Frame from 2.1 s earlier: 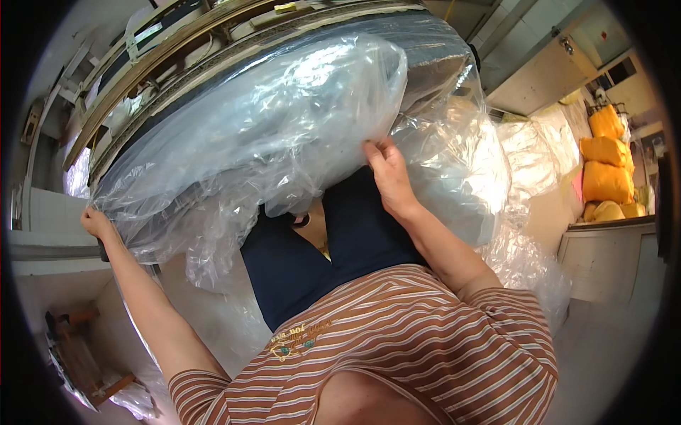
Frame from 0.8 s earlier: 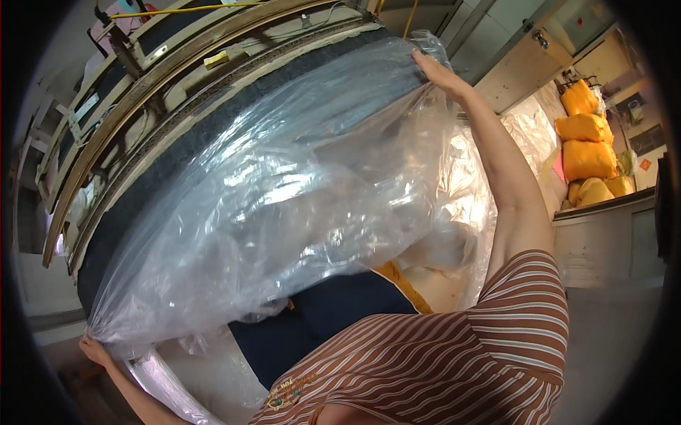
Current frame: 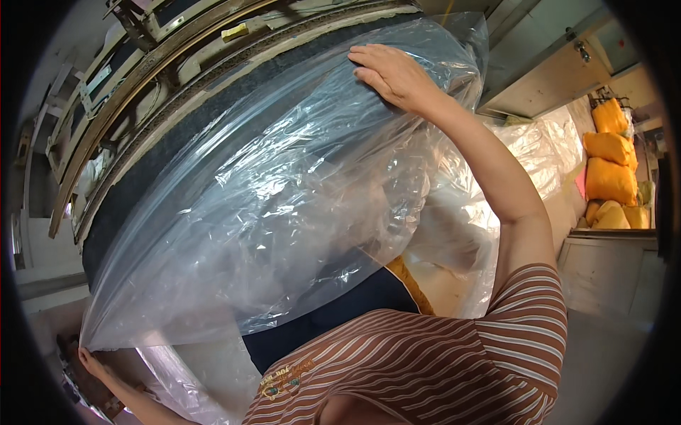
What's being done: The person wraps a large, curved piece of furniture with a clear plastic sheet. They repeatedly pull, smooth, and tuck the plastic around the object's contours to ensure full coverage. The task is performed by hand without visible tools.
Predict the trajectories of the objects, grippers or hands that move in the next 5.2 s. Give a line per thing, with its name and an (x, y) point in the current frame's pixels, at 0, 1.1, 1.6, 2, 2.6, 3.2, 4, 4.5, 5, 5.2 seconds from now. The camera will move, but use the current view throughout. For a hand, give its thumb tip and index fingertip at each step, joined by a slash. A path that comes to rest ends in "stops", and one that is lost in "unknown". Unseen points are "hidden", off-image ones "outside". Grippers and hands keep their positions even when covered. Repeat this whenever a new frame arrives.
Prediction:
large clear plastic sheet: (271, 202) (211, 198) (203, 194) (206, 203) (278, 181) (274, 202) (237, 208) (238, 190) (236, 193) (221, 198)
left hand: (81, 348)/(80, 344) (75, 235)/(77, 232) (74, 237)/(78, 237) (73, 240)/(81, 243) (111, 214)/(106, 202) (106, 324)/(102, 318) (84, 269)/(84, 265) (84, 210)/(85, 213) (82, 221)/(86, 224) (76, 241)/(78, 237)
right hand: (363, 74)/(356, 54) (407, 1)/(410, 2) outside outside (406, 68)/(425, 51) (369, 67)/(371, 50) (342, 8)/(346, 10) (342, 9)/(353, 7) outside/(372, 4) outside/(367, 5)

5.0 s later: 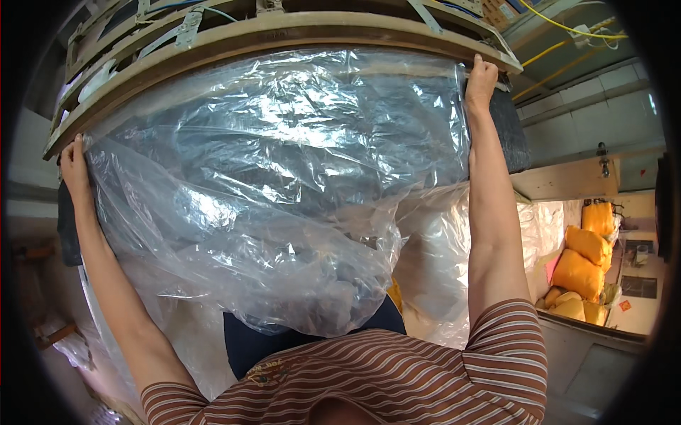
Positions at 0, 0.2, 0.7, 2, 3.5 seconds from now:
large clear plastic sheet: (282, 186) (265, 191) (297, 240) (197, 392) (196, 354)
left hand: (78, 138)/(80, 143) (62, 160)/(66, 156) (200, 236)/(189, 224) unknown
right hand: (474, 54)/(475, 64) (477, 52)/(472, 62) (492, 100)/(491, 100) (482, 90)/(481, 84) (454, 200)/(454, 208)

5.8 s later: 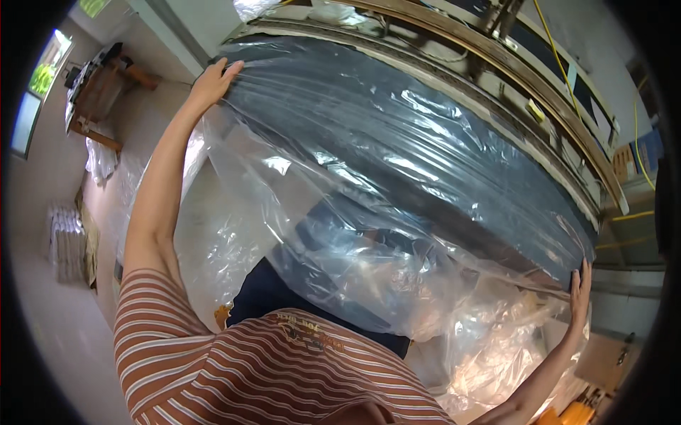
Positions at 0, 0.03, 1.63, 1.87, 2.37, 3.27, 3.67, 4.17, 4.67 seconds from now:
clear plastic sheet: (394, 197) (392, 193) (280, 162) stops
large clear plastic sheet: (186, 165) (186, 165) (151, 212) (133, 214) (129, 222) (485, 204) (457, 376) (415, 316) (317, 200)
left hand: (244, 74)/(231, 59) (244, 69)/(231, 56) (161, 179)/(166, 175) (178, 188)/(184, 187) (146, 197)/(146, 183) (207, 101)/(200, 51) (508, 259)/(503, 262) (352, 169)/(364, 166) (194, 34)/(190, 25)
right hand: (577, 270)/(585, 256) (579, 270)/(585, 257) (526, 128)/(527, 149) (251, 130)/(259, 145) (169, 232)/(163, 236) unknown

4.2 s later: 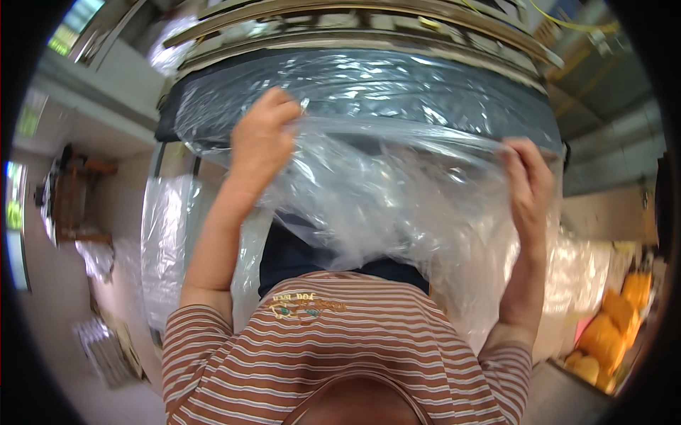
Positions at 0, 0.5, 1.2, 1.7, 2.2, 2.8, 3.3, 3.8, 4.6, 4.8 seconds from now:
clear plastic sheet: (367, 96) (367, 96) (317, 117) (315, 112) (367, 111) (400, 157) (388, 173) (369, 124) (348, 131) (350, 131)
large clear plastic sheet: (388, 197) (284, 160) (291, 157) (287, 153) (299, 162) (373, 166) (372, 178) (363, 137) (340, 143) (345, 140)
left hand: (292, 122)/(299, 116) (141, 96)/(135, 92) (189, 101)/(176, 98) (187, 91)/(182, 93) (194, 80)/(190, 83) (152, 107)/(147, 108) (115, 154)/(112, 155) (131, 105)/(133, 107) (180, 68)/(183, 72) (170, 75)/(173, 77)
right hand: (510, 153)/(504, 150) (485, 119)/(491, 124) (493, 119)/(498, 122) (493, 120)/(499, 124) (520, 221)/(522, 224) (524, 110)/(527, 113) (512, 111)/(516, 114) (545, 59)/(546, 56) (540, 76)/(547, 84) (546, 79)/(550, 86)

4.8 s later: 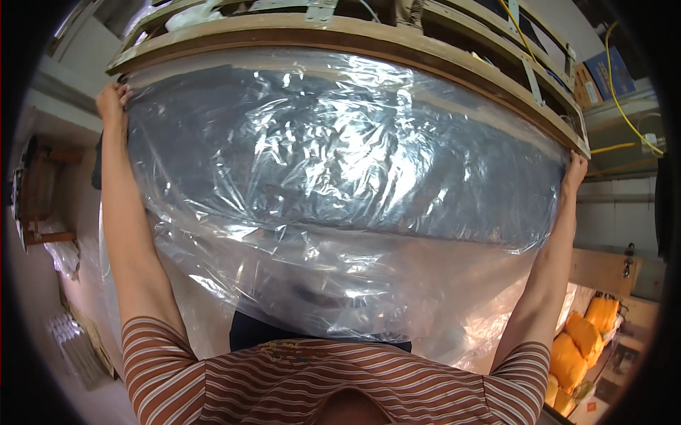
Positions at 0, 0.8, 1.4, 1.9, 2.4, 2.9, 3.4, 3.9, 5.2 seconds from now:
clear plastic sheet: (340, 191) (443, 245) (446, 314) (418, 328) (475, 244) (420, 223) (371, 164) (267, 127) (440, 166)
large clear plastic sheet: (335, 218) (405, 277) (390, 330) (313, 347) (380, 320) (362, 288) (296, 255) (255, 264) (262, 267)
left hand: (116, 81)/(120, 81) (175, 32)/(183, 19) (223, 194)/(225, 168) (27, 191)/(28, 183) (120, 103)/(115, 102) (95, 133)/(105, 137) (124, 106)/(125, 105) (125, 96)/(128, 96) (132, 87)/(131, 84)
right hand: (574, 149)/(573, 155) (570, 245)/(561, 243) (549, 249)/(551, 245) (478, 319)/(479, 318) (645, 272)/(650, 277) (560, 187)/(566, 174) (556, 133)/(560, 129) (122, 176)/(129, 159) (476, 335)/(492, 343)

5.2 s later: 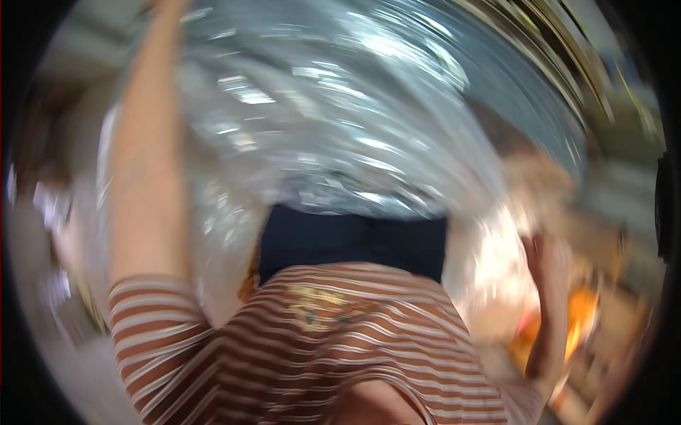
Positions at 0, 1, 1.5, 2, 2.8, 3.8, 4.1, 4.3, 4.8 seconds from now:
clear plastic sheet: (479, 90) (451, 55) (441, 73) (437, 74) (424, 93) (413, 100) (410, 99) (463, 112) (447, 134)
large clear plastic sheet: (340, 127) (416, 142) (492, 217) (469, 154) (451, 168) (458, 148) (450, 143) (443, 142) (429, 147)
left hand: outside outside outside (152, 5)/(144, 12) (141, 14)/(136, 19) (139, 18)/(133, 23) (139, 17)/(133, 23) (138, 15)/(132, 19) (58, 112)/(63, 106)
right hand: (525, 228)/(537, 241) (560, 219)/(570, 209) (607, 299)/(613, 291) (574, 210)/(577, 207) (584, 184)/(578, 187) (610, 167)/(604, 159) (590, 146)/(593, 142) (575, 121)/(578, 122) (551, 106)/(553, 111)

